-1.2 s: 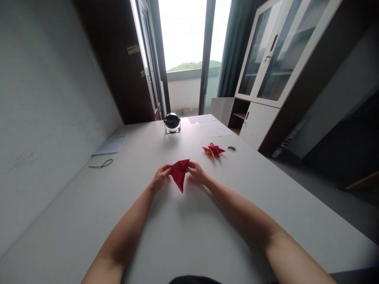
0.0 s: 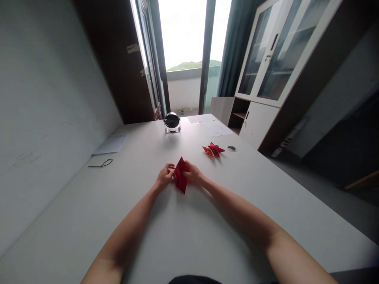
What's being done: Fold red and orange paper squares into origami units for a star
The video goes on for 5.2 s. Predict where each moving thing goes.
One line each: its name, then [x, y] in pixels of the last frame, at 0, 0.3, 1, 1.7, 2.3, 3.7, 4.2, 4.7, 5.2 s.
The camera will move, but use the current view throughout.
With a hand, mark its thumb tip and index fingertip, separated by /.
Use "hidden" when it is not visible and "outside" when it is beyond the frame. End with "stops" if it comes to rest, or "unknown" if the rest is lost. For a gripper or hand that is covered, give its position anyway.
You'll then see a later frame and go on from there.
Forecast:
red folded origami paper: [181, 174] [182, 174] [180, 174] [177, 170] [177, 167] [179, 174] [180, 176] [180, 182] [176, 177]
left hand: [175, 171]/[175, 167] [175, 171]/[175, 167] [177, 173]/[176, 164] [173, 169]/[172, 165] [170, 167]/[172, 162] [174, 168]/[177, 166] [178, 171]/[180, 169] [178, 171]/[179, 175] [172, 167]/[173, 171]
right hand: [182, 172]/[180, 167] [185, 171]/[182, 167] [187, 168]/[183, 166] [187, 168]/[183, 164] [185, 168]/[182, 164] [182, 169]/[185, 170] [182, 169]/[182, 169] [179, 173]/[182, 176] [182, 168]/[184, 173]

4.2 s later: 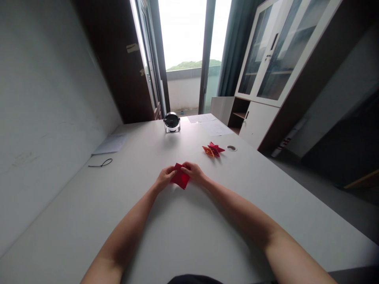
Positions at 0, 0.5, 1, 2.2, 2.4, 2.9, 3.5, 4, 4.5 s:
red folded origami paper: [180, 176] [179, 181] [176, 177] [179, 167] [178, 163] [179, 167] [176, 174] stops
left hand: [178, 171]/[180, 169] [178, 171]/[178, 175] [172, 167]/[172, 171] [170, 166]/[172, 167] [169, 165]/[171, 165] [168, 165]/[172, 167] [174, 168]/[176, 168] [176, 170]/[178, 169] [177, 172]/[178, 171]

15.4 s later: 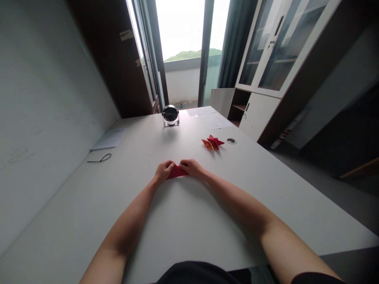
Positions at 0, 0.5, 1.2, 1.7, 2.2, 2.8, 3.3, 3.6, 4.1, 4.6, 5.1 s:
red folded origami paper: [176, 171] [176, 171] [176, 171] [174, 169] [176, 168] [176, 162] [179, 166] [180, 169] [179, 167] [176, 163] [176, 163]
right hand: [180, 166]/[181, 169] [180, 166]/[181, 169] [180, 166]/[181, 169] [180, 167]/[181, 169] [181, 160]/[181, 165] [180, 163]/[178, 164] [182, 164]/[177, 163] [183, 163]/[176, 160] [183, 163]/[180, 164] [181, 162]/[178, 157] [181, 165]/[177, 164]

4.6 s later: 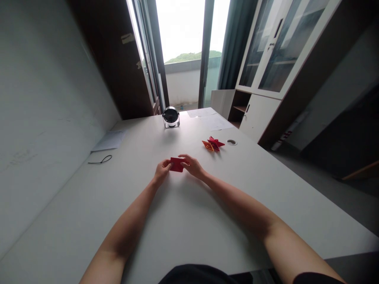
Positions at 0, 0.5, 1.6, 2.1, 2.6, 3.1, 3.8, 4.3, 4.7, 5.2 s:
right hand: [182, 163]/[178, 158] [182, 166]/[178, 165] [180, 166]/[178, 164] [183, 160]/[182, 160] [179, 167]/[179, 168] [179, 165]/[180, 162] [180, 164]/[178, 161] [180, 164]/[179, 163] stops

